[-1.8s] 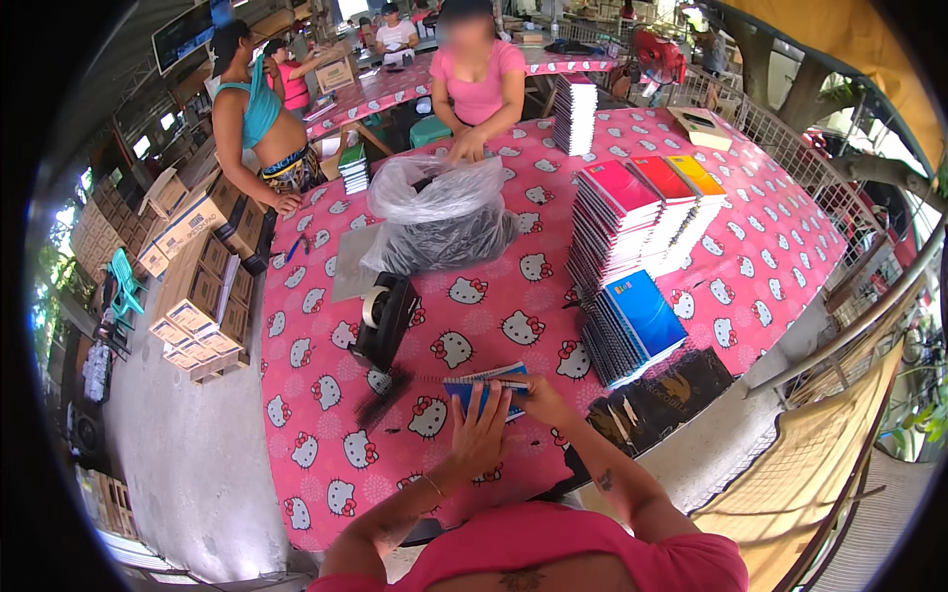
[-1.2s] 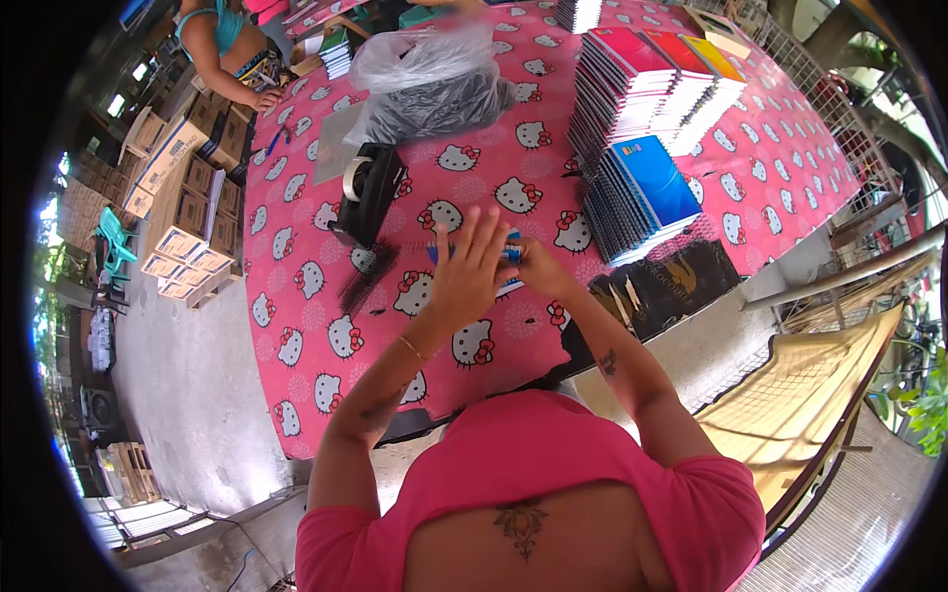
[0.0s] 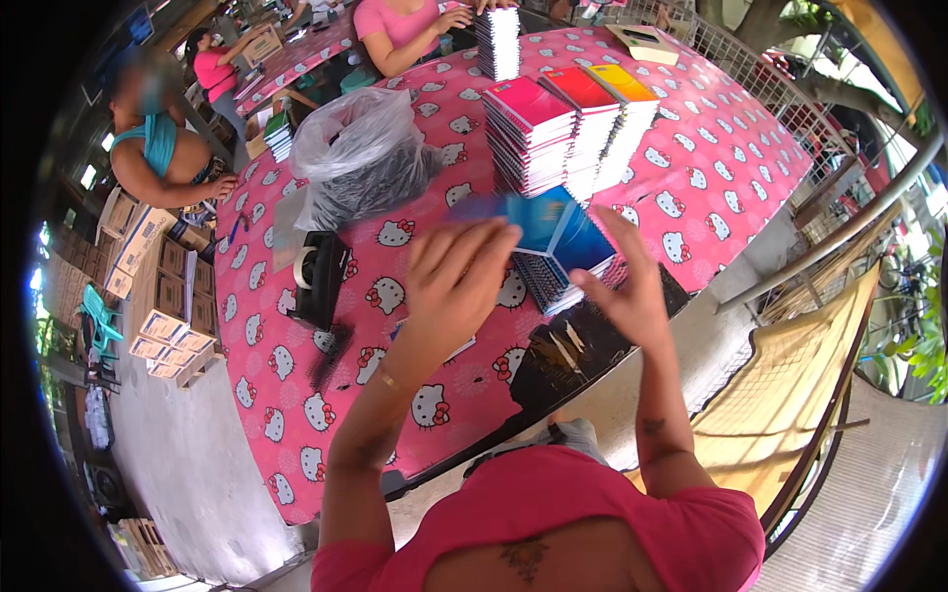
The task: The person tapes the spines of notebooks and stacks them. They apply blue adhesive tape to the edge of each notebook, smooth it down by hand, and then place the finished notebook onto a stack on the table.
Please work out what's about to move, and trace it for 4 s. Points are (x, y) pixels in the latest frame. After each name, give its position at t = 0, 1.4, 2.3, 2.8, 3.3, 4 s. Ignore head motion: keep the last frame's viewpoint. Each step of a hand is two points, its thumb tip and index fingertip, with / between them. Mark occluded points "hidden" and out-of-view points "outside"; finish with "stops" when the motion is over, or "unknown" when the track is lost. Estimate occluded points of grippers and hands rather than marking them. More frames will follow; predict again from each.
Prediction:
blue spiral notebook: (511, 222) (568, 228) stops
left hand: (501, 258)/(513, 240) (412, 330)/(412, 315) (341, 355)/(330, 339) (397, 362)/(384, 334) (415, 365)/(406, 330) (373, 352)/(363, 337)
right hand: (570, 273)/(594, 219) (469, 341)/(471, 290) (444, 342)/(440, 328) (446, 342)/(440, 327) (446, 341)/(436, 327) (443, 336)/(429, 320)

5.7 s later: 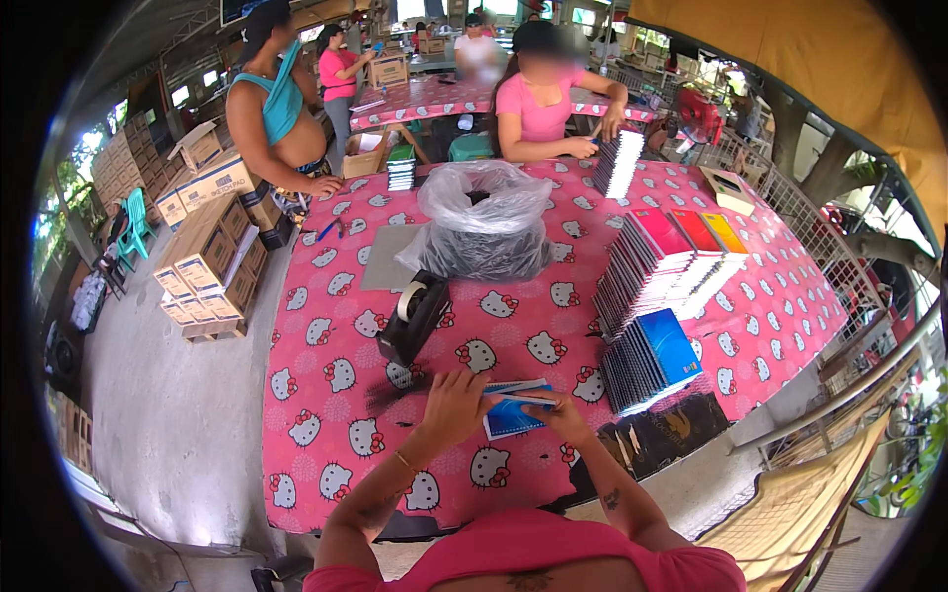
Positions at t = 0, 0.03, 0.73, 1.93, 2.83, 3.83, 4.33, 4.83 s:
blue spiral notebook: (515, 400) (517, 399) (515, 398) (512, 396) (511, 399) (523, 402) (551, 399) (674, 341)
left hand: (497, 396)/(485, 383) (495, 397)/(483, 385) (507, 410)/(478, 370) (539, 426)/(520, 381) (528, 422)/(521, 387) (529, 403)/(527, 395) (545, 402)/(543, 385) (662, 315)/(666, 295)
right hand: (525, 411)/(517, 395) (525, 411)/(517, 395) (519, 409)/(511, 392) (519, 409)/(513, 389) (516, 413)/(510, 392) (548, 406)/(543, 399) (562, 398)/(574, 377) (671, 337)/(674, 320)

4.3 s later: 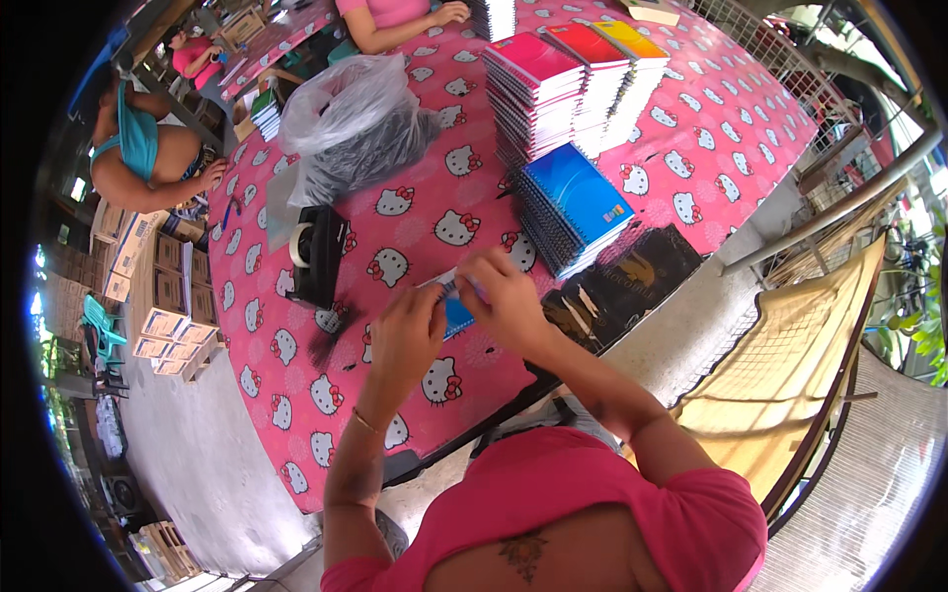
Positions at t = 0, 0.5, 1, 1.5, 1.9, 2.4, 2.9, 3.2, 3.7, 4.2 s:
blue spiral notebook: (449, 300) (583, 185) stops
left hand: (448, 303)/(440, 285) (557, 156)/(555, 130) (455, 334)/(449, 312) (441, 315)/(439, 290) (389, 318)/(363, 295) (358, 327)/(351, 313) (391, 328)/(385, 320) (388, 322)/(385, 319) (420, 317)/(387, 285) (407, 310)/(393, 288)
right hand: (466, 292)/(469, 264) (583, 179)/(588, 155) (529, 281)/(508, 247) (468, 306)/(457, 263) (458, 300)/(457, 281) (456, 303)/(446, 289) (453, 303)/(443, 293) (454, 304)/(444, 295) (455, 307)/(445, 297) (450, 302)/(440, 290)

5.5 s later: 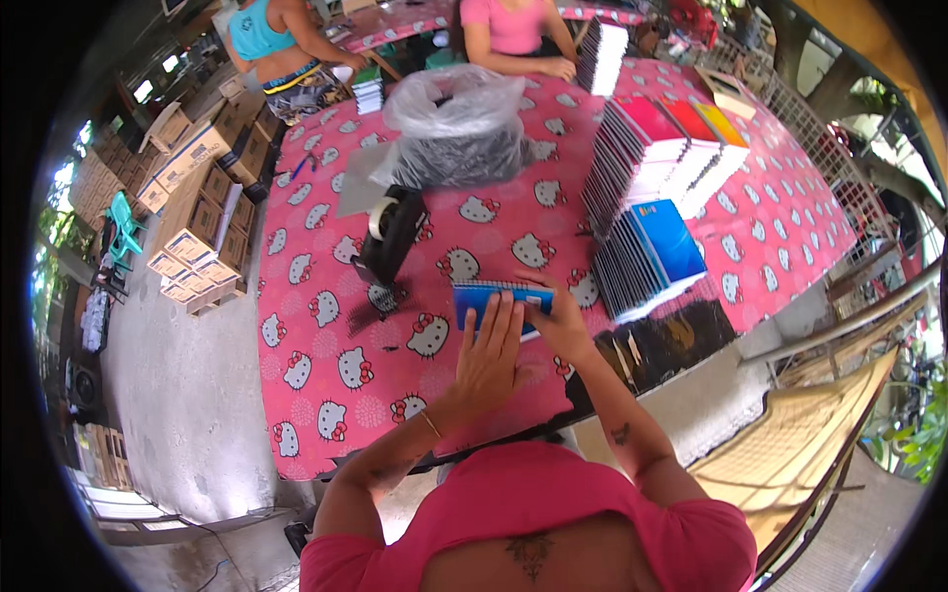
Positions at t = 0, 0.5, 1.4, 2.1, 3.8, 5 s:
blue spiral notebook: (501, 303) (503, 308) (497, 304) (649, 209) (675, 242) (675, 242)
left hand: (533, 331)/(500, 270) (519, 319)/(514, 278) (515, 313)/(516, 299) (637, 249)/(649, 237) unknown
right hand: (515, 310)/(515, 276) (511, 313)/(502, 301) (538, 315)/(534, 306) (718, 254)/(712, 240) unknown

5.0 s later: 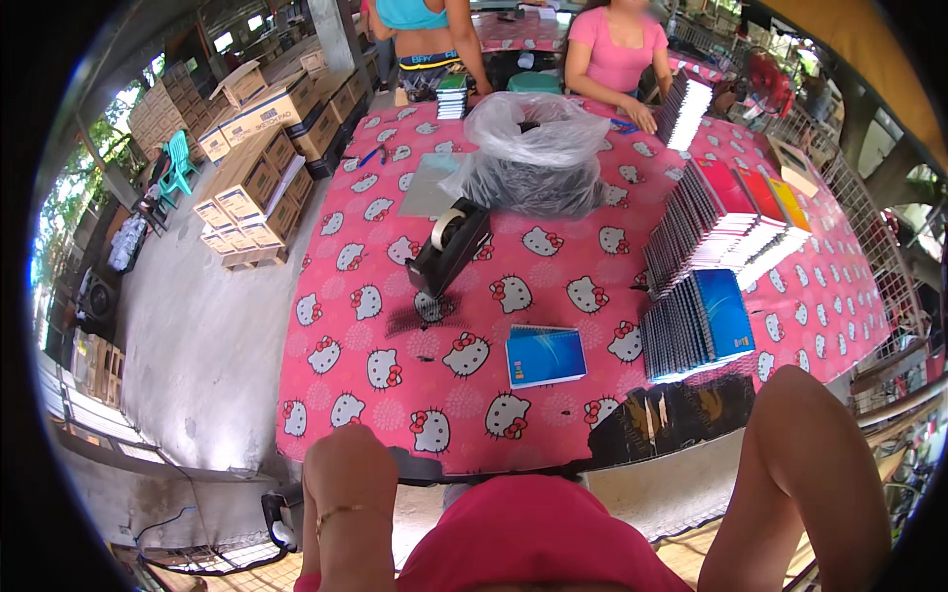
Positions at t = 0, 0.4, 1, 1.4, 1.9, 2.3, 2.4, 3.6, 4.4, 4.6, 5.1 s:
white punched paper sheet: hidden hidden (549, 329) (518, 266) (491, 273) (488, 273) (486, 274) (493, 297) (522, 287) stops

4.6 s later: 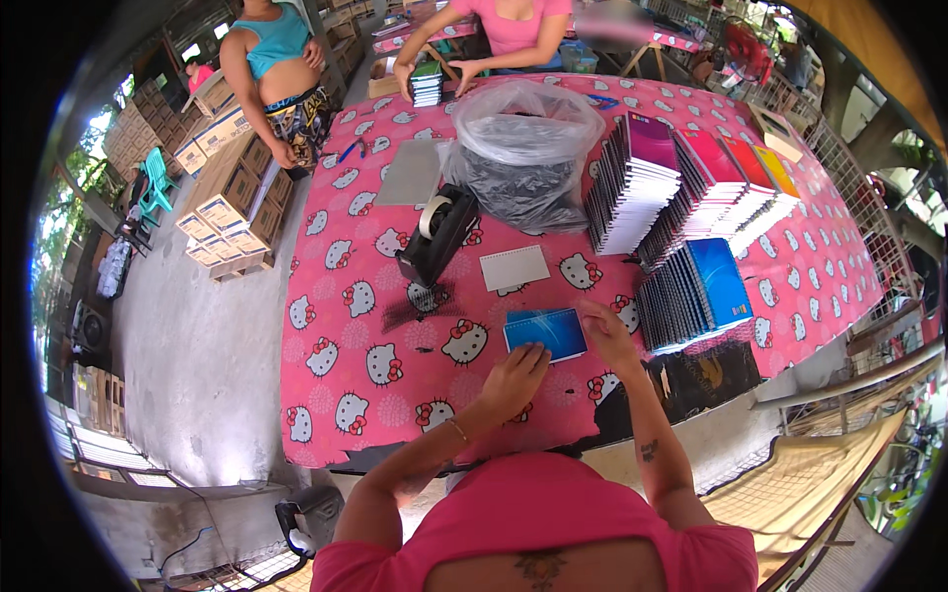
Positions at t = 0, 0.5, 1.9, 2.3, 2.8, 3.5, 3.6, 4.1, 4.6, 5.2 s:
blue spiral notebook: (545, 336) (542, 336) (537, 327) (527, 329) (588, 353) (558, 331) (543, 330) (529, 331) stops
left hand: (542, 375)/(544, 354) (523, 366)/(508, 353) (530, 327)/(529, 312) (499, 334)/(487, 300) (586, 240)/(582, 240) (458, 293)/(456, 283) (439, 319)/(437, 306) (423, 314)/(420, 305) (435, 324)/(429, 315) (457, 329)/(455, 315)
right hand: (584, 326)/(583, 304) (580, 308)/(576, 295) (560, 336)/(573, 303) (540, 332)/(539, 315) (601, 356)/(605, 348) (575, 337)/(573, 323) (559, 335)/(554, 320) (541, 335)/(536, 320) stops

